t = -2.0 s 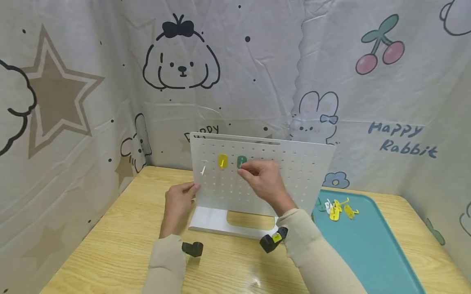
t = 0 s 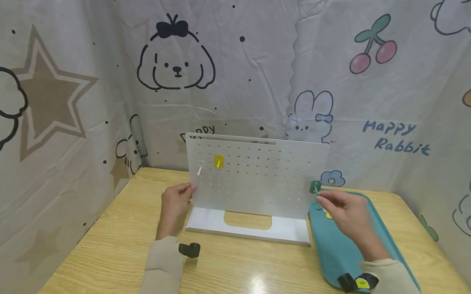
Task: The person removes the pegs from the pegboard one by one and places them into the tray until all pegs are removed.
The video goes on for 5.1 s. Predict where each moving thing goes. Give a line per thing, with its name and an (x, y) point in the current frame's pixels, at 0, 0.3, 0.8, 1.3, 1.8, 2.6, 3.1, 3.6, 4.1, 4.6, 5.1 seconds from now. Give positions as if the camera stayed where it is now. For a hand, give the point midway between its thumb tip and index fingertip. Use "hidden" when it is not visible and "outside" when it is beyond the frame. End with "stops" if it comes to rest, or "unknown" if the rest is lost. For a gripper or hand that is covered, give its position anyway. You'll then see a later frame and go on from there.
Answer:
green peg hook: (315, 187) (332, 194) (341, 202) (341, 209) (340, 213) stops
right hand: (314, 196) (330, 199) (338, 204) (339, 209) (340, 204) (311, 190) (281, 184) (251, 177) (230, 173) (217, 170) (214, 170)

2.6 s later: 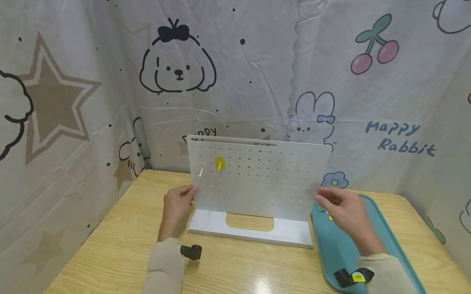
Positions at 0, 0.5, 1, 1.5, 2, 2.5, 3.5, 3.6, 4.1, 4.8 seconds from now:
yellow peg hook: (220, 163) (220, 163) (220, 163) (220, 163) (220, 163) (220, 163) (253, 174) (259, 176) (284, 186) (332, 197)
right hand: (312, 192) (282, 186) (252, 179) (231, 175) (218, 172) (215, 171) (251, 184) (258, 186) (284, 197) (332, 202)

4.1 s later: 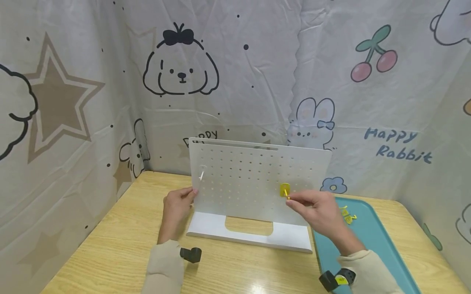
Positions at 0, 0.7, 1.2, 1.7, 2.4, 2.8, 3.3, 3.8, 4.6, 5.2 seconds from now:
yellow peg hook: (285, 189) (333, 201) (340, 207) (339, 211) (342, 224) stops
right hand: (284, 201) (332, 206) (337, 210) (338, 211) (328, 201) (310, 199) (279, 195) (257, 189) (224, 184) (206, 180)

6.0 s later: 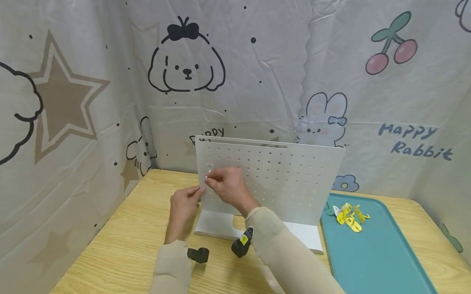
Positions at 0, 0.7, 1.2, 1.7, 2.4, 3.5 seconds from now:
white peg hook: (209, 171) (214, 172) (239, 178) (266, 188) (313, 197) hidden
right hand: (206, 179) (212, 181) (237, 189) (265, 199) (311, 207) unknown

